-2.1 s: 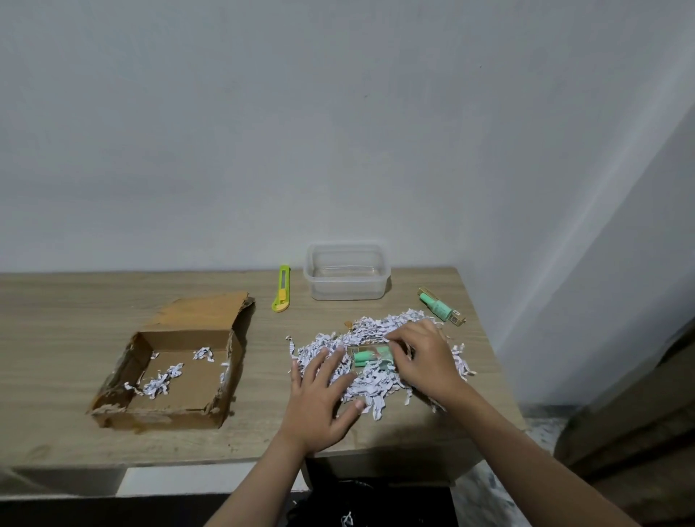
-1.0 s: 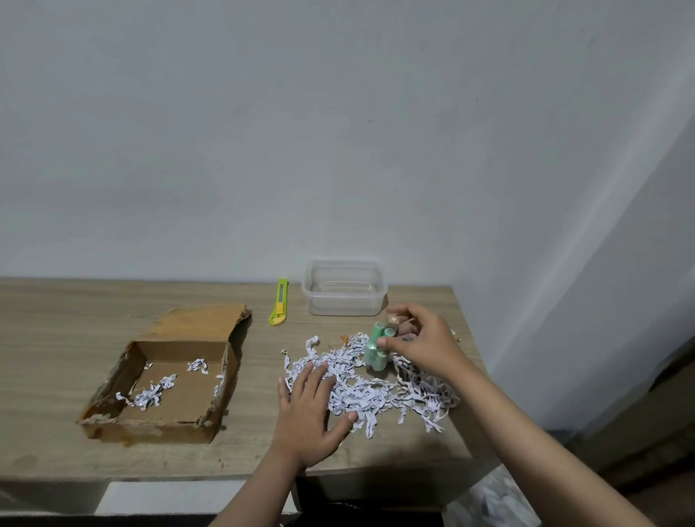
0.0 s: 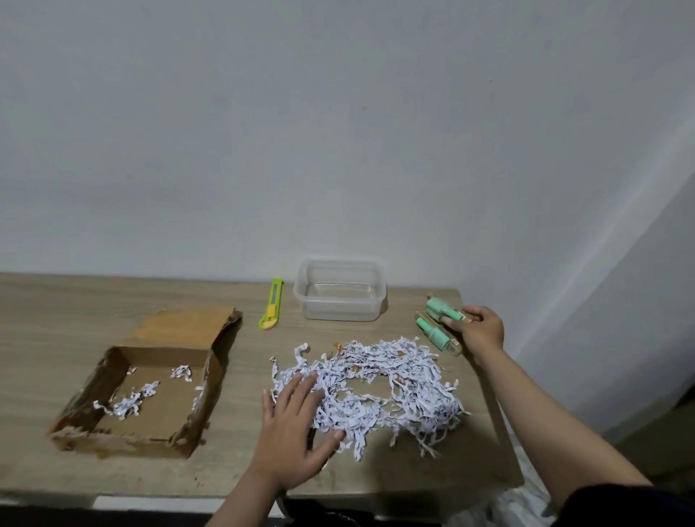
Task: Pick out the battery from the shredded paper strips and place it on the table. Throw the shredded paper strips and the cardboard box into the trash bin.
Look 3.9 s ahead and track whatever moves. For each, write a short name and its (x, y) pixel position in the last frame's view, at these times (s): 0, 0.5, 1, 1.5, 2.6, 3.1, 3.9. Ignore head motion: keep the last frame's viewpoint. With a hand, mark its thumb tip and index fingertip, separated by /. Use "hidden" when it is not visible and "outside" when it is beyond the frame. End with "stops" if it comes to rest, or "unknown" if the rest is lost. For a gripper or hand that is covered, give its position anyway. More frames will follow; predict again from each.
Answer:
pile of white shredded paper: (371, 393) (371, 393) (360, 383) (356, 386) outside outside outside
left hand: (342, 430)/(329, 390) (335, 420)/(313, 368) (334, 409)/(316, 379) (342, 392)/(339, 368) outside outside outside
right hand: (441, 322)/(461, 313) (455, 340)/(453, 338) (387, 383)/(401, 358) (359, 389)/(360, 374) outside outside outside

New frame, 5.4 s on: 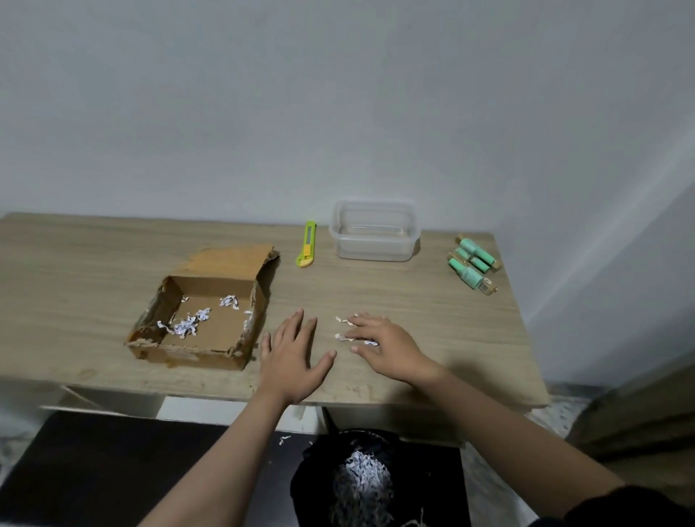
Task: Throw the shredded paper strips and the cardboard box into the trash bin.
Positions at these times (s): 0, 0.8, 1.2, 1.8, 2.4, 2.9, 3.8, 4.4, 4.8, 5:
small white paper scraps: (356, 339) (392, 435) (364, 470) hidden hidden hidden hidden hidden hidden hidden
brown cardboard box: (202, 317) (202, 317) (202, 317) (202, 317) (213, 326) (208, 316) (210, 323) (357, 433) outside (381, 518)
left hand: (333, 350)/(315, 316) (333, 351)/(316, 322) (336, 360)/(317, 326) (333, 358)/(323, 341) (171, 370)/(135, 309) (153, 350)/(143, 302) (153, 339)/(155, 314) (303, 478)/(294, 436) outside outside/(342, 516)
right hand: (351, 346)/(341, 331) (392, 432)/(390, 426) (382, 455)/(379, 450) (380, 422)/(382, 420) (264, 262)/(268, 264) (257, 239)/(234, 253) (214, 329)/(244, 300) (380, 462)/(420, 422) outside/(464, 520) outside/(448, 508)

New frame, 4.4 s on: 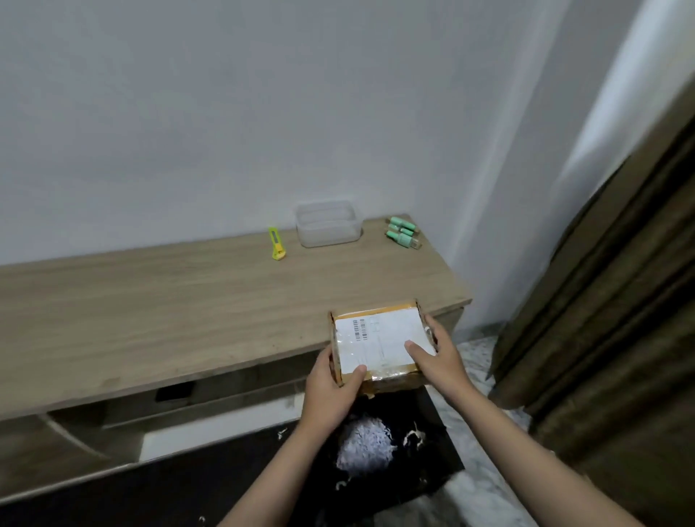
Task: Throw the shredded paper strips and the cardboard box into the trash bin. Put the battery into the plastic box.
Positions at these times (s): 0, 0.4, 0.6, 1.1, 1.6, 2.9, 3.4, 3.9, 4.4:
green wrapped battery pack: (402, 226) (402, 226) (402, 226) (402, 226) (402, 226) (408, 239) (415, 248) (410, 230) (352, 192)
green wrapped battery pack: (403, 239) (403, 239) (403, 239) (403, 239) (403, 239) (407, 248) (412, 258) (410, 244) (353, 201)
brown cardboard box: (381, 344) (419, 411) (407, 416) (390, 433) (390, 433) hidden hidden hidden hidden
left hand: (363, 368)/(349, 344) (409, 445)/(392, 414) (401, 449)/(382, 418) (392, 382)/(379, 361) (379, 301)/(362, 291) (373, 277)/(353, 265) (367, 273)/(343, 261) stops
right hand: (406, 343)/(421, 316) (451, 408)/(459, 376) (436, 410)/(448, 380) (440, 352)/(438, 340) (436, 302)/(434, 292) (404, 253)/(401, 238) (406, 268)/(407, 249) (402, 250)/(398, 229) (353, 211)/(344, 187)

